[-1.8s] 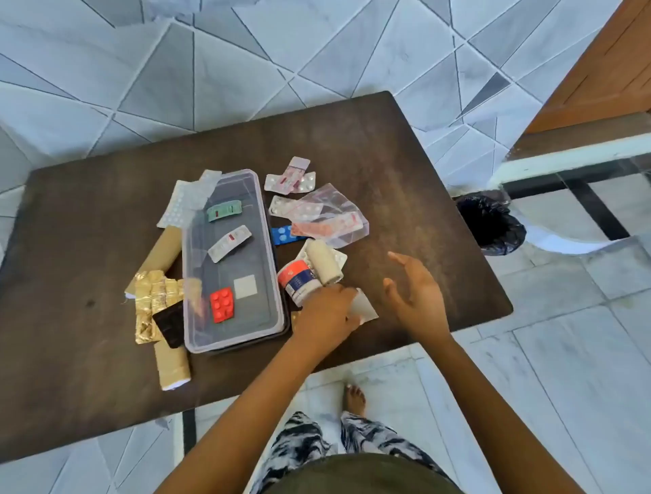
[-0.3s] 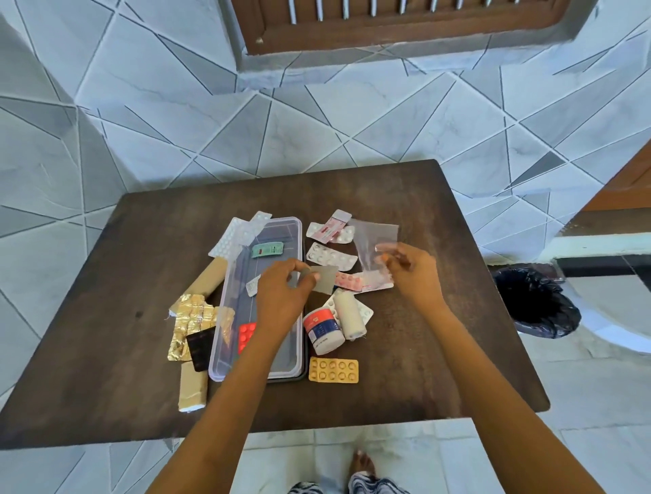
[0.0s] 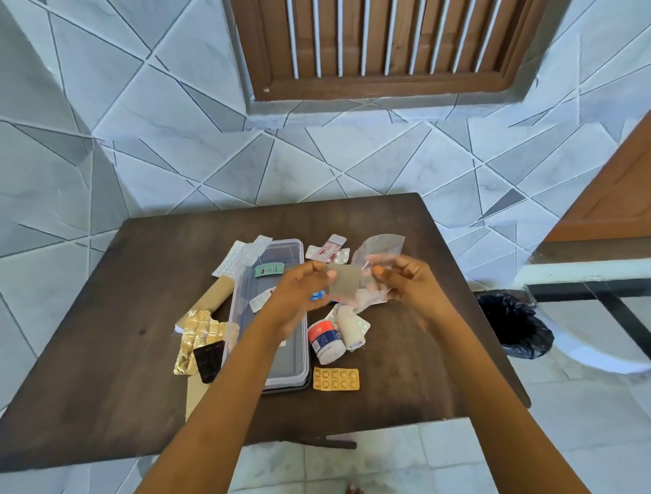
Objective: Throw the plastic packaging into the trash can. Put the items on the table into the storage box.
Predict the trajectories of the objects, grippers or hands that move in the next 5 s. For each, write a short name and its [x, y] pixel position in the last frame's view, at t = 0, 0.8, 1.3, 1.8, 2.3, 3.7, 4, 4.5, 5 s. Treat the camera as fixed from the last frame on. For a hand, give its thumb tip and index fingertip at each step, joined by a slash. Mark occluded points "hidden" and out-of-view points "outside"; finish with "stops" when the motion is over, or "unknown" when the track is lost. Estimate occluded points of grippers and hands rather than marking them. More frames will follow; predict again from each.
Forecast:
clear plastic bag: [374, 263] [386, 341] [580, 341] [640, 296] [583, 278] [503, 318] [503, 318] hidden hidden
small silver wrapper: [345, 280] [365, 321] [573, 318] [637, 281] [573, 278] [497, 318] [497, 318] hidden hidden
left hand: [337, 270]/[335, 273] [368, 315]/[352, 295] [546, 311]/[545, 300] [603, 289]/[617, 286] [562, 282]/[557, 281] [528, 290]/[517, 284] [573, 251]/[552, 245] [600, 262]/[574, 245] [570, 369]/[522, 362]
right hand: [375, 269]/[365, 262] [405, 317]/[402, 315] [592, 333]/[591, 317] outside/[650, 284] [596, 291]/[592, 282] [547, 294]/[541, 289] [601, 257]/[589, 249] [620, 245]/[602, 227] [566, 325]/[536, 299]

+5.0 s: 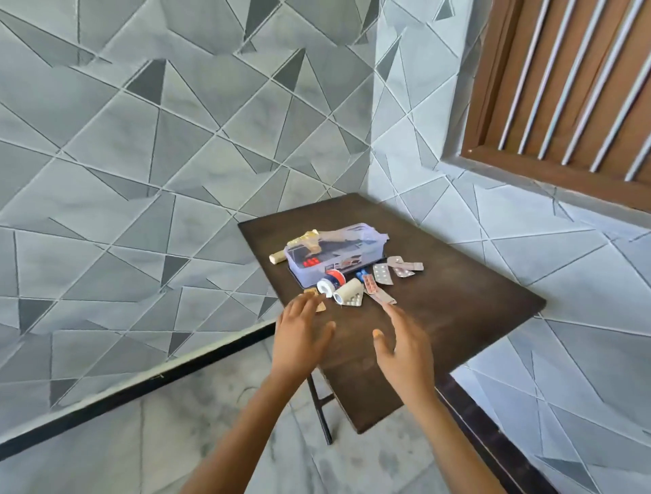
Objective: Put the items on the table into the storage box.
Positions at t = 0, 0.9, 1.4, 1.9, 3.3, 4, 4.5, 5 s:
red, blue and white tape roll: [331, 282] [331, 282] [334, 285] [331, 242] [298, 256] stops
cream bandage roll: [348, 291] [348, 291] [348, 289] [343, 251] [310, 269] stops
short tan bandage roll: [279, 257] [279, 257] [279, 257] [279, 257] [280, 257] [286, 246] [330, 238] [321, 255]
orange blister pack: [315, 299] [315, 299] [315, 299] [315, 299] [303, 283] [315, 275] [324, 235] [323, 243]
left hand: [332, 325]/[323, 300] [319, 265]/[322, 250] [327, 283]/[345, 264] [324, 245]/[341, 228] [284, 247]/[288, 243] [280, 244]/[283, 240] [322, 236]/[331, 228] [325, 238]/[331, 241]
right hand: [377, 335]/[384, 309] [332, 283]/[351, 266] [333, 293]/[360, 272] [323, 252]/[356, 237] [313, 275]/[314, 272] [322, 271]/[329, 276] [328, 241]/[336, 240] [333, 253]/[337, 255]

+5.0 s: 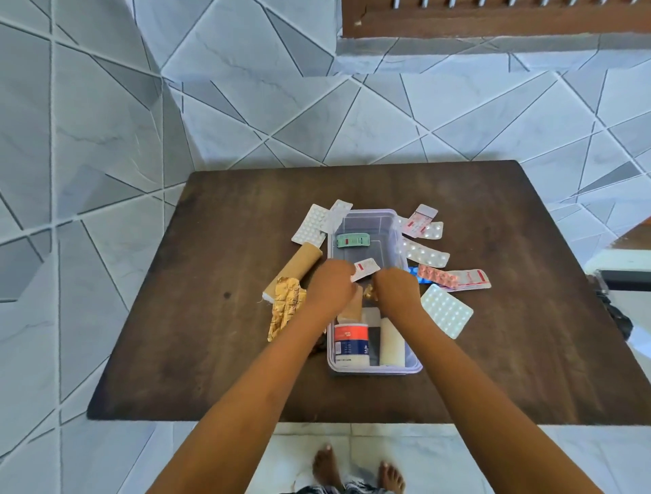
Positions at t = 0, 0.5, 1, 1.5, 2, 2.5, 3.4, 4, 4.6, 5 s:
orange blister pack: [370, 291] [378, 292] [397, 308] stops
black blister pack: [308, 334] [313, 336] [330, 281] [351, 261] [337, 256] [365, 255] [362, 264] stops
wide white blister pack: [447, 311] [447, 311] [437, 303] [435, 265] [373, 289] [383, 290] stops
blister pack of red pills: [437, 276] [437, 276] [437, 276] [437, 276] [437, 276] [437, 276] [449, 282] [405, 218] [374, 240] [355, 253]
white pill strip with red print: [467, 279] [467, 279] [467, 279] [467, 279] [467, 279] [467, 279] [455, 278] [456, 238] [373, 249] [368, 249]
left hand: [350, 280]/[350, 273] [312, 340]/[306, 307] [327, 272]/[321, 263] [344, 250]/[338, 248] [331, 249]/[329, 239] [358, 261]/[359, 254] [445, 273]/[447, 263] [398, 223]/[396, 214] [347, 250]/[350, 252] [346, 245]/[350, 241]
right hand: [379, 288]/[380, 283] [376, 285]/[377, 278] [432, 313]/[458, 287] [442, 261]/[451, 243] [385, 276]/[379, 264] [395, 277]/[397, 251] [468, 282]/[461, 257] [460, 244]/[464, 233] [381, 252]/[378, 244] [378, 252]/[374, 248]

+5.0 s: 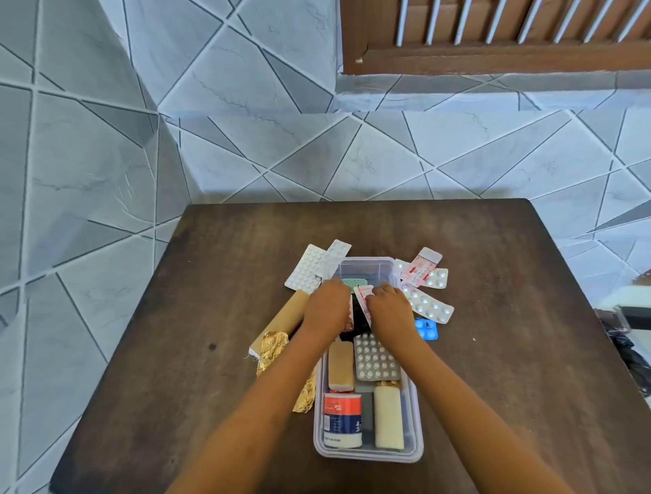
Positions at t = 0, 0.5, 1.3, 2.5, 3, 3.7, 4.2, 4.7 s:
white pill strip with red print: [364, 304] [364, 304] [392, 319] [392, 319] [392, 319] [392, 319] [392, 319] hidden
long tan bandage roll: [282, 322] [291, 309] [365, 281] [342, 295] [340, 312] stops
gold foil pill strip: [282, 365] [282, 365] [282, 365] [282, 365] [297, 377] [348, 304] [373, 304] [365, 304]
silver blister pack with large pills: [427, 305] [427, 305] [427, 305] [427, 305] [415, 298] [424, 306] [421, 300] [372, 356]
left hand: [340, 298]/[345, 292] [297, 321]/[286, 303] [365, 280]/[373, 269] [359, 294]/[351, 290] [304, 368]/[279, 327] [326, 280]/[329, 251] [355, 286]/[354, 268] [319, 293]/[328, 283]
right hand: [374, 309]/[371, 301] [365, 304]/[364, 284] [398, 317]/[402, 283] [398, 316]/[402, 287] [426, 314]/[433, 300] [436, 307]/[442, 296] [427, 307]/[426, 306] [383, 353]/[380, 336]

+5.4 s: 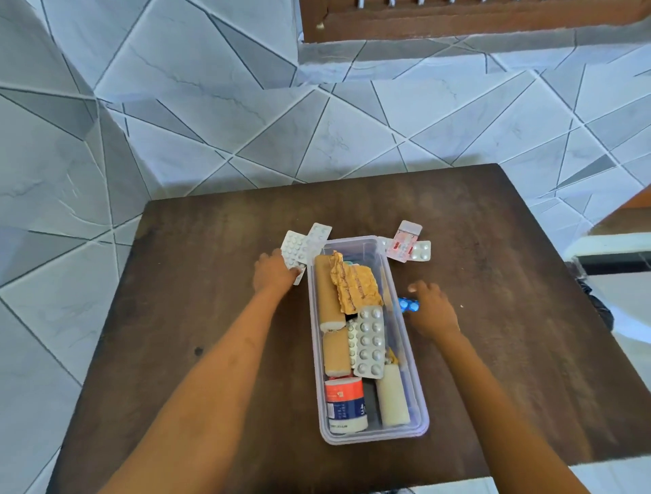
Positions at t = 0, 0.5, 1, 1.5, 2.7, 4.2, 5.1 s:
white blister pack with many small pills: [293, 254] [284, 261] [354, 280] [367, 286] stops
blue blister pack: [409, 305] [420, 300] [407, 283] [390, 316] [375, 372] stops
small white blister pack: [315, 242] [315, 242] [315, 242] [315, 242] [313, 243] [323, 309] [371, 352]
pink blister pack: [404, 240] [404, 240] [404, 240] [404, 240] [404, 241] [378, 371] [378, 392]
left hand: [297, 269]/[280, 258] [277, 262]/[275, 265] [342, 278]/[339, 270] [362, 294]/[356, 278] [296, 245]/[296, 242] [320, 312]/[319, 297] [373, 342]/[372, 325]
right hand: [409, 315]/[411, 292] [414, 297]/[427, 297] [414, 285]/[422, 288] [402, 322]/[407, 312] [414, 255]/[413, 248] [367, 349]/[361, 329] [405, 344]/[403, 300]

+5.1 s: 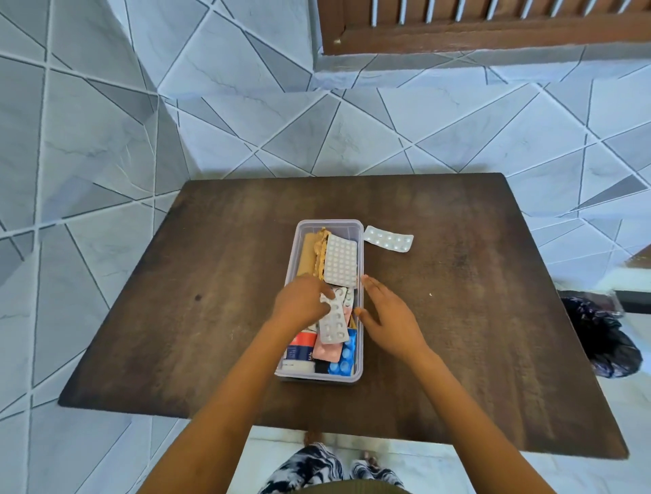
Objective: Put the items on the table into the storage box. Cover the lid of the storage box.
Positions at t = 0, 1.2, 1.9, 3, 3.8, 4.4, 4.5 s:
narrow silver blister pack: [389, 239] [385, 219] [342, 280] [245, 286] stops
clear plastic storage box: [323, 299] [323, 299] [323, 299] [226, 311] [330, 301] stops
dark grey box lid: hidden hidden hidden [313, 311] [327, 306] [368, 292] [358, 293]
left hand: [328, 302]/[333, 290] [385, 212]/[380, 215] [319, 262]/[320, 247] [210, 299]/[212, 294] [219, 298]/[225, 290] [303, 270]/[305, 271] [325, 248]/[324, 263]
right hand: [353, 306]/[360, 271] [400, 283]/[418, 263] [349, 300]/[359, 272] [263, 314]/[264, 289] [362, 307]/[359, 313] [369, 263]/[378, 254] [346, 268]/[358, 255]

